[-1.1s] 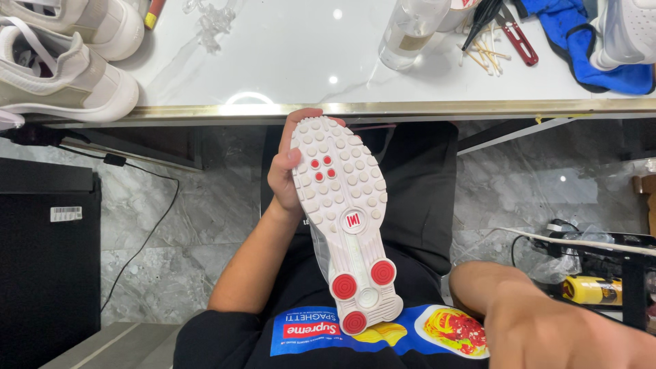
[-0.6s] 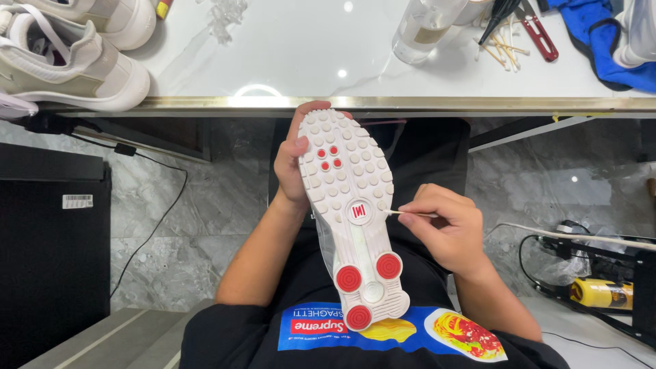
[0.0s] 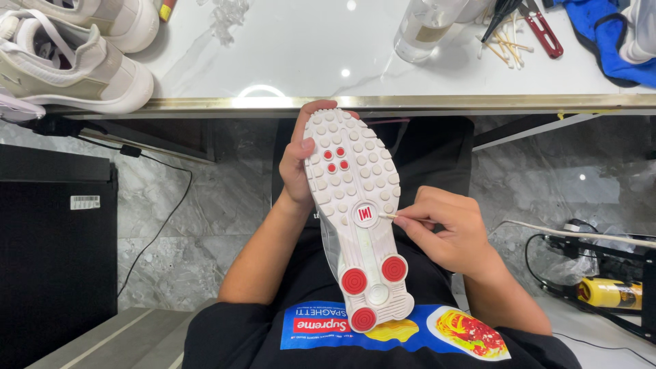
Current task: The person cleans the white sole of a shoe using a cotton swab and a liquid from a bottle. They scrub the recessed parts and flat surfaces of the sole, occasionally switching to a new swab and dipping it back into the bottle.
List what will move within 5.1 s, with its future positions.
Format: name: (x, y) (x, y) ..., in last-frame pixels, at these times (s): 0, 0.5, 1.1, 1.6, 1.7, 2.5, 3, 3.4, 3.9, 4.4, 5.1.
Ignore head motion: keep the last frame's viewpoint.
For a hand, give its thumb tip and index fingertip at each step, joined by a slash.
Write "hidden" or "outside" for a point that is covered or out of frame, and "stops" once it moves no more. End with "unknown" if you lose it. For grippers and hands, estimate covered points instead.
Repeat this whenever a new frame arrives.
wooden cotton swab: (404, 218) (405, 218) (406, 219) (406, 219) (394, 232) (404, 230) (391, 244) (399, 240) (416, 242) (421, 244) (426, 237)
left hand: (309, 143)/(335, 104) (310, 145)/(335, 106) (310, 146)/(335, 107) (308, 150)/(333, 110) (308, 151)/(333, 111) (310, 150)/(335, 106) (317, 153)/(338, 106) (317, 158)/(336, 108) (323, 169)/(336, 118) (333, 176)/(333, 123) (343, 182)/(335, 127)
right hand: (401, 222)/(402, 218) (401, 220)/(403, 216) (401, 221)/(404, 217) (396, 225)/(399, 222) (395, 226)/(397, 223) (402, 227)/(406, 222) (379, 230)/(381, 224) (390, 228)/(389, 220) (405, 236)/(405, 229) (410, 241)/(412, 233) (414, 242)/(411, 233)

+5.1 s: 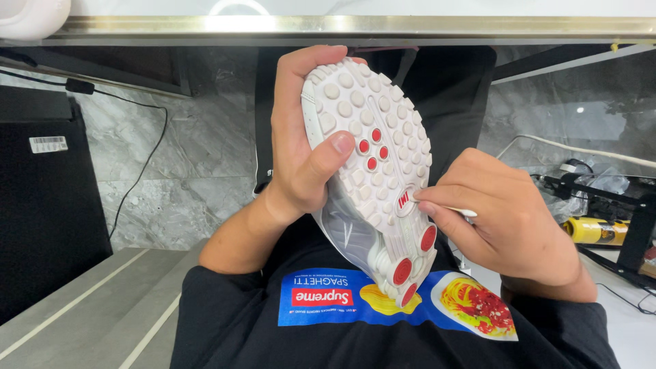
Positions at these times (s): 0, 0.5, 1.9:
left hand: (347, 142)/(334, 61) (354, 141)/(336, 61) (364, 137)/(338, 62)

